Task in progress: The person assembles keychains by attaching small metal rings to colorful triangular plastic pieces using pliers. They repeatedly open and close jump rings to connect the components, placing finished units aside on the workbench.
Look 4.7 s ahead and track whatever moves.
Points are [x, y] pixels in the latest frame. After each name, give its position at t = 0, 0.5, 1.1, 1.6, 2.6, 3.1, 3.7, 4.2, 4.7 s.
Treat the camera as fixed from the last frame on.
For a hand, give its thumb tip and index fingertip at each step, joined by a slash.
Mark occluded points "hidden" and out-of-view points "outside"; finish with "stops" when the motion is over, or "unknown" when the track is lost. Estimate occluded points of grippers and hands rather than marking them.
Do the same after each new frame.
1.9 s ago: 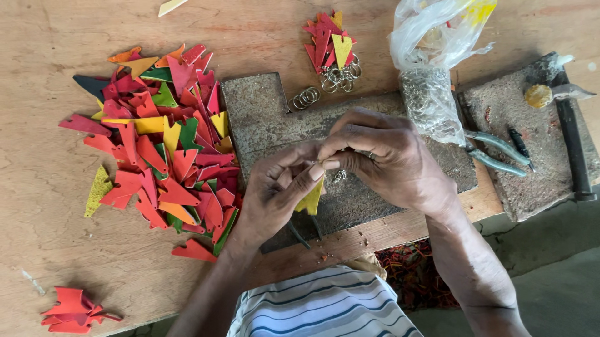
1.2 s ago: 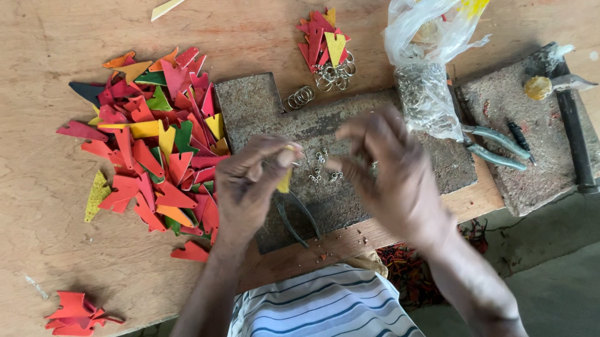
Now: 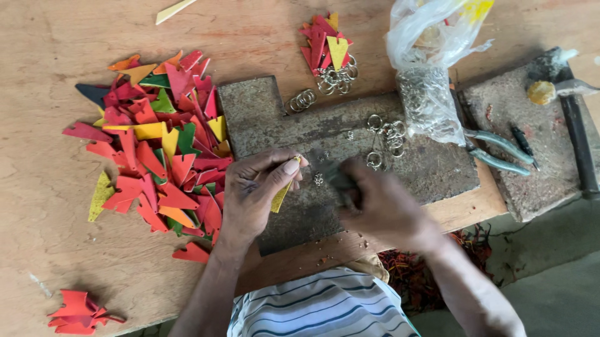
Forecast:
yellow and green triangular keychain piece: [282, 193] [282, 198] [294, 198] [294, 204] [291, 208] [296, 206] [299, 208] [326, 185] [334, 183]
dark metal pliers: [345, 187] [349, 174] [341, 170] [344, 174] [344, 176] [369, 156] [347, 164] stops
left hand: [293, 167]/[302, 160] [293, 173]/[304, 172] [309, 180]/[314, 181] [312, 183]/[311, 191] [309, 184]/[312, 195] [311, 178]/[320, 187] [319, 181]/[328, 190] [328, 192]/[326, 180] [330, 192]/[333, 176]
right hand: [346, 210]/[346, 189] [369, 176]/[349, 152] [360, 168]/[345, 138] [358, 165]/[367, 159] [361, 162]/[364, 162] [334, 178]/[333, 174] [327, 178]/[334, 171] [344, 183]/[343, 179] [348, 179]/[347, 173]

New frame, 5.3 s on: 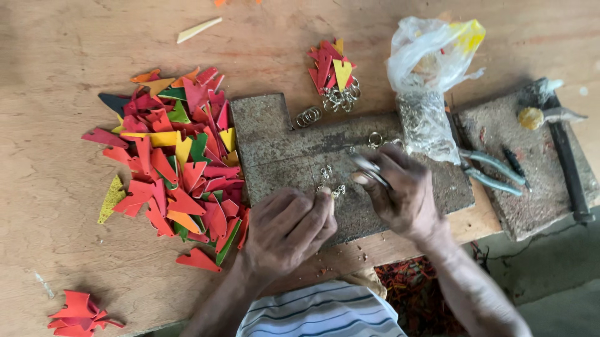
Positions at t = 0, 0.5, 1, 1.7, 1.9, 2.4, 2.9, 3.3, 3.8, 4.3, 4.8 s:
yellow and green triangular keychain piece: [324, 192] hidden hidden hidden hidden hidden [329, 198] [317, 193] [303, 203] [365, 175] [313, 69]
dark metal pliers: [371, 172] [361, 197] [360, 195] [359, 197] [360, 199] [355, 196] [338, 222] [338, 215] [337, 205] stops
left hand: [326, 203]/[327, 192] [343, 222]/[343, 205] [342, 222]/[341, 201] [343, 224]/[342, 205] [343, 224]/[342, 205] [339, 222]/[338, 205] [324, 207]/[325, 190] [335, 193]/[330, 180] [335, 196]/[332, 184] [341, 198]/[338, 157] [325, 191]/[325, 164]
right hand: [359, 177]/[358, 158] [338, 190]/[345, 161] [339, 180]/[352, 163] [332, 179]/[349, 174] [331, 177]/[351, 175] [330, 179]/[341, 157] [334, 221]/[334, 207] [322, 210]/[333, 170] [355, 201]/[348, 197] [393, 152]/[382, 146] [344, 115]/[348, 97]

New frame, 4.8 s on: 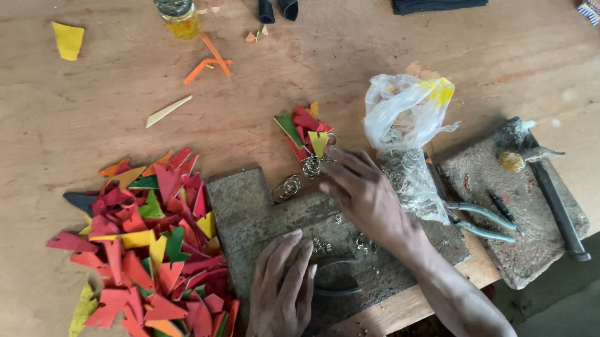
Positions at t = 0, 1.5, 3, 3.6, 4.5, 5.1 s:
small clear packet of jump rings: hidden [288, 237] [258, 248] [283, 248] [218, 244] [275, 247]
left hand: [312, 270]/[308, 243] [291, 257]/[288, 243] [257, 266]/[258, 248] [281, 262]/[281, 252] [216, 257]/[216, 250] [269, 260]/[273, 243]
right hand: [322, 185]/[323, 166] [340, 227]/[332, 217] [297, 258]/[286, 252] [375, 233]/[370, 231] [275, 232]/[268, 229] [368, 215]/[359, 210]

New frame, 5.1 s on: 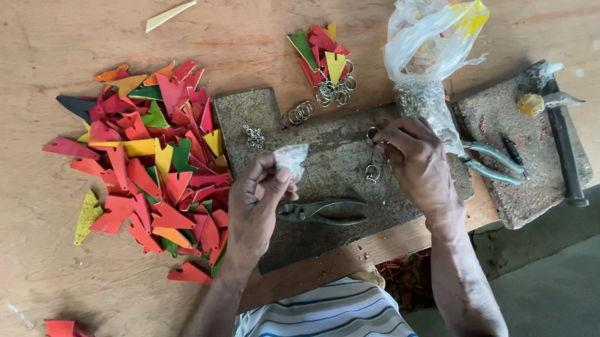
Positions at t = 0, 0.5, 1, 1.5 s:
small clear packet of jump rings: [291, 163] [306, 160] [318, 161] [321, 160]
left hand: [283, 175]/[288, 160] [301, 172]/[299, 153] [318, 169]/[317, 141] [313, 161]/[313, 137]
right hand: [385, 145]/[378, 137] [324, 231]/[322, 200] [339, 160]/[335, 142] [339, 161]/[334, 149]

